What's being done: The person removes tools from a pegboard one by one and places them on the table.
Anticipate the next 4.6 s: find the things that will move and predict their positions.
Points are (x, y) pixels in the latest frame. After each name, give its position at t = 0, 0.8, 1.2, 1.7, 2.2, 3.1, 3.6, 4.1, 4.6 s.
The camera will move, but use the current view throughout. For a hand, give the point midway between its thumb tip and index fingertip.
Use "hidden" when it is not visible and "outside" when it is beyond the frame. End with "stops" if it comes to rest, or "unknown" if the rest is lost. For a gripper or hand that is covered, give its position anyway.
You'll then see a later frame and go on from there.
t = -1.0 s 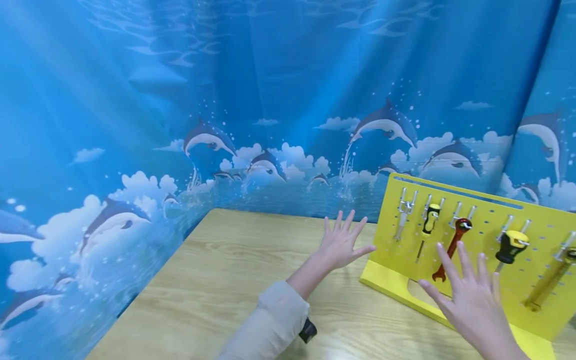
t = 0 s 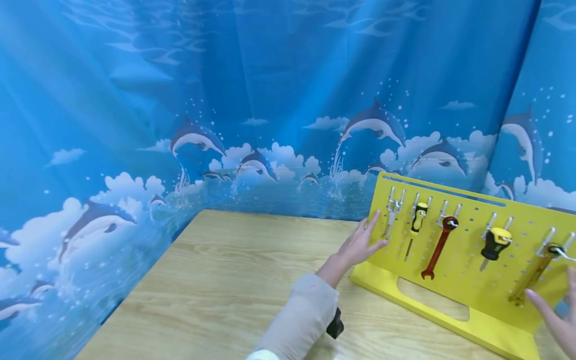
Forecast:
yellow pegboard tool stand: (458, 260) (453, 262) (446, 262) (433, 261) (424, 261) (402, 259) (391, 257) (378, 256) (361, 254)
small silver wrench: (390, 221) (384, 224) (376, 225) (366, 227) (358, 226) (337, 227) (326, 227) (315, 227) (301, 227)
slim yellow and black screwdriver: (416, 227) (410, 230) (402, 230) (391, 230) (382, 230) (362, 230) (351, 230) (339, 230) (323, 229)
left hand: (384, 226) (374, 229) (366, 231) (355, 232) (347, 233) (327, 233) (317, 233) (306, 234) (291, 234)

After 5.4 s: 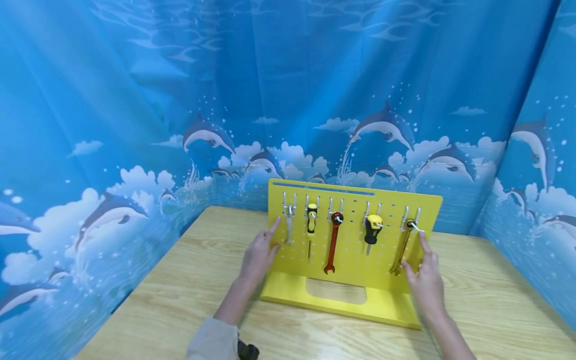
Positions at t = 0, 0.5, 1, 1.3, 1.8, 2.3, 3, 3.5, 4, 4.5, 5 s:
yellow pegboard tool stand: (348, 252) (335, 251) (323, 249) (316, 249) (308, 248) (299, 248) stops
small silver wrench: (289, 225) (277, 225) (266, 225) (259, 224) (251, 224) (243, 223) (240, 223) (240, 221) (240, 221) (241, 222) (243, 228)
slim yellow and black screwdriver: (311, 227) (300, 226) (288, 226) (282, 224) (275, 224) (265, 223) stops
left hand: (280, 232) (268, 232) (257, 232) (250, 232) (242, 231) (235, 231) (231, 231) (228, 225) (238, 220) stops
right hand: (413, 249) (399, 247) (386, 246) (380, 244) (370, 244) (362, 243) (358, 243) (360, 250) (292, 250) (257, 247) (246, 248)

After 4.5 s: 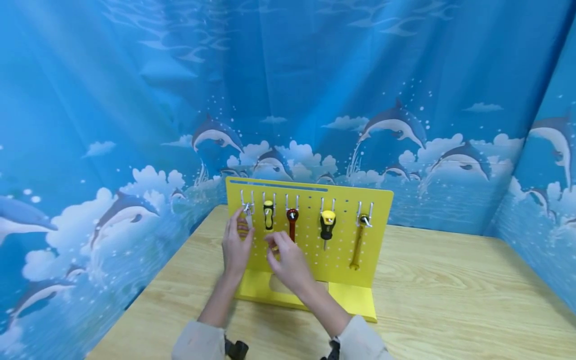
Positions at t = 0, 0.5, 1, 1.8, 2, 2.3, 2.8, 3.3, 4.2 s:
small silver wrench: (249, 221) (251, 228) (250, 234) (266, 239) (277, 242) (293, 249) (320, 261) (338, 267) (374, 274)
left hand: (248, 219) (248, 221) (245, 225) (262, 228) (273, 232) (290, 239) (319, 249) (339, 256) (374, 264)
right hand: (266, 247) (254, 247) (253, 254) (269, 260) (280, 263) (296, 269) (322, 277) (340, 281) (375, 286)

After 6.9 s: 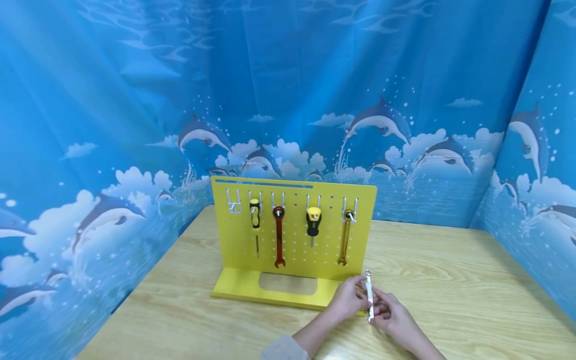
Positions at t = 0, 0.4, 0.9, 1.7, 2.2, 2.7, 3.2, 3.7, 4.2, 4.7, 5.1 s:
small silver wrench: (370, 295) (368, 298) (366, 299) (367, 301) (366, 304) (357, 303) stops
left hand: (368, 292) (368, 294) (369, 295) (368, 295) (368, 289) (356, 279) (295, 246) (250, 223) (254, 219) stops
right hand: (372, 305) (370, 306) (370, 307) (372, 304) (382, 292) (364, 280) (313, 263) (267, 262) (258, 260) (259, 262) (261, 269)

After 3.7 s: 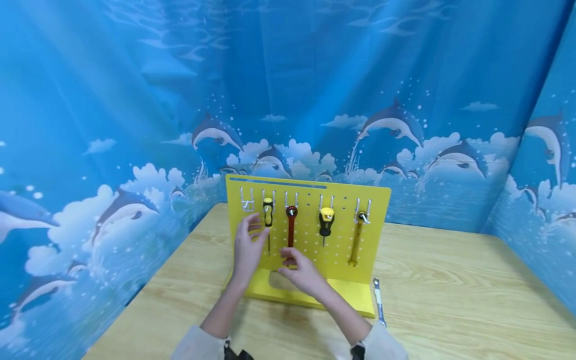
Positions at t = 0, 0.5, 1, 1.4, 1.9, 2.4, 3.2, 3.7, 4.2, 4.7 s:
slim yellow and black screwdriver: (268, 222) (269, 221) (270, 225) (272, 228) (280, 229) (305, 236) (345, 251) (363, 258) (377, 264) (386, 271)
left hand: (263, 222) (267, 217) (267, 218) (268, 220) (278, 220) (304, 223) (345, 236) (364, 245) (378, 249) (385, 254)
right hand: (278, 260) (269, 258) (271, 260) (273, 267) (281, 271) (306, 278) (341, 291) (359, 295) (375, 298) (385, 302)

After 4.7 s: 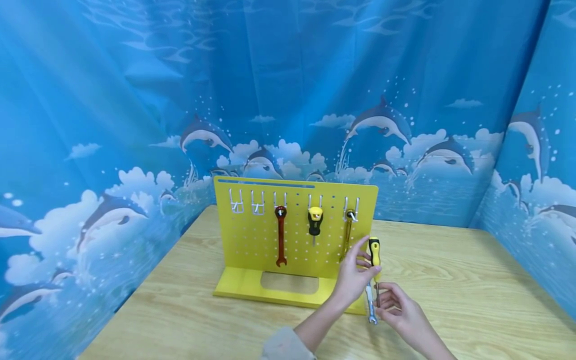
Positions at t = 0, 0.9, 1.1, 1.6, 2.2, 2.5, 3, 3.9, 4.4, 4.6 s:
slim yellow and black screwdriver: (376, 268) (379, 281) (380, 283) (380, 287) (379, 288) stops
left hand: (374, 252) (376, 265) (377, 269) (377, 277) (376, 280) (376, 281) (377, 284) stops
right hand: (375, 299) (379, 309) (380, 310) (382, 315) stops

